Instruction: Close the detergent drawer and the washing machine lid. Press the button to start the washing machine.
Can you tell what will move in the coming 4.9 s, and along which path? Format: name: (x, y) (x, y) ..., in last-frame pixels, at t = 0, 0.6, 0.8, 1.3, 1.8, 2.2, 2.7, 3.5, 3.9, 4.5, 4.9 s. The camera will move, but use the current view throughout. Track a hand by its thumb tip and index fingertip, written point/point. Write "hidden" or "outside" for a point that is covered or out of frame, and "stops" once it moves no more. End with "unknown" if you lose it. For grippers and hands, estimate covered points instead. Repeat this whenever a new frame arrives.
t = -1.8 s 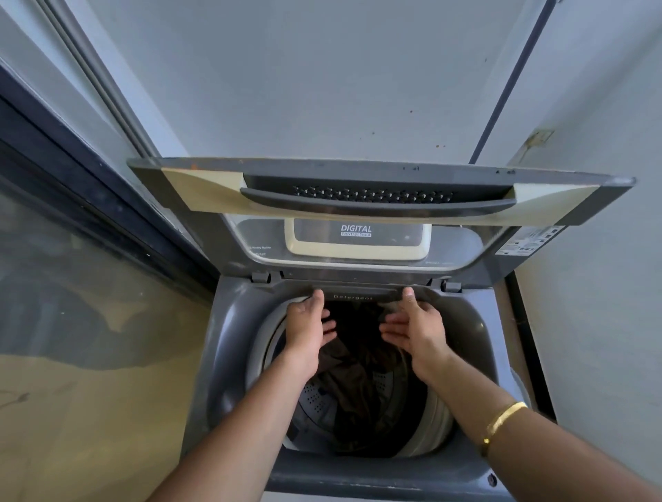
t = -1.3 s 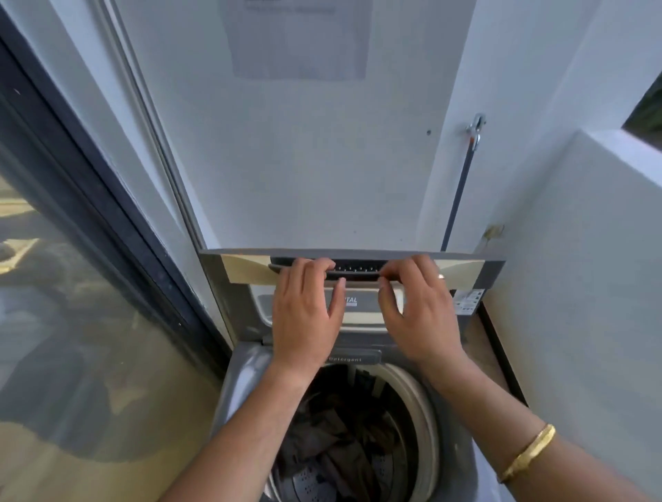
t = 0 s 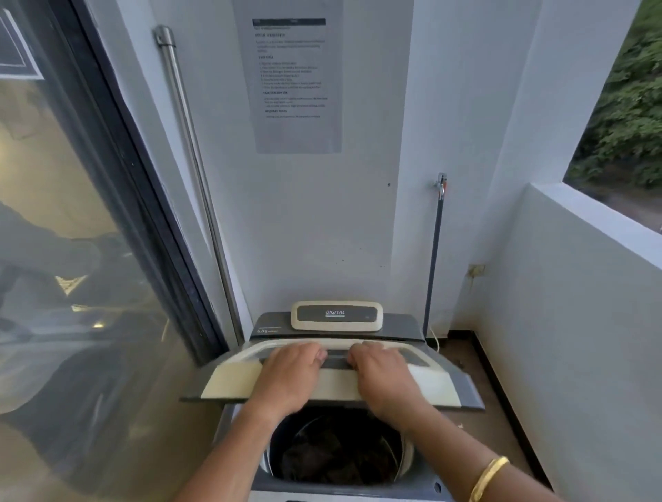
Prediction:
washing machine lid: (333, 362) (338, 393) (336, 395) (334, 402) stops
left hand: (321, 346)/(319, 366) (327, 417)/(327, 441) (327, 428)/(328, 445) (267, 469)/(272, 456) (241, 485)/(248, 475) (236, 488)/(243, 481) (234, 492)/(244, 484) (233, 492)/(243, 485) (235, 492)/(244, 486) (235, 491)/(246, 485) (230, 496)/(246, 484)
right hand: (362, 361)/(352, 362) (369, 432)/(356, 431) (366, 441)/(354, 443) (397, 482)/(389, 472) outside outside outside outside outside outside outside

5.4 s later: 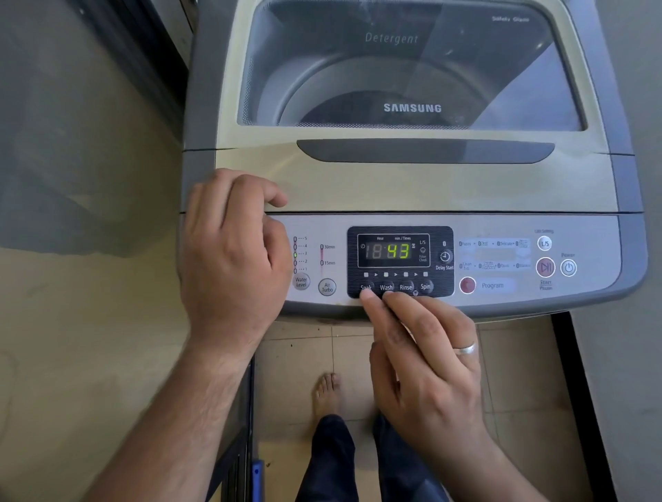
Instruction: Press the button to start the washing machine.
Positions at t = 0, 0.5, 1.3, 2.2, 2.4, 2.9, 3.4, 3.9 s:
right hand: (401, 328)/(380, 296) (404, 329)/(379, 293) (345, 328)/(313, 282) (341, 320)/(310, 278) (342, 320)/(312, 279) (359, 319)/(333, 286) (484, 318)/(474, 296) (530, 312)/(513, 302)

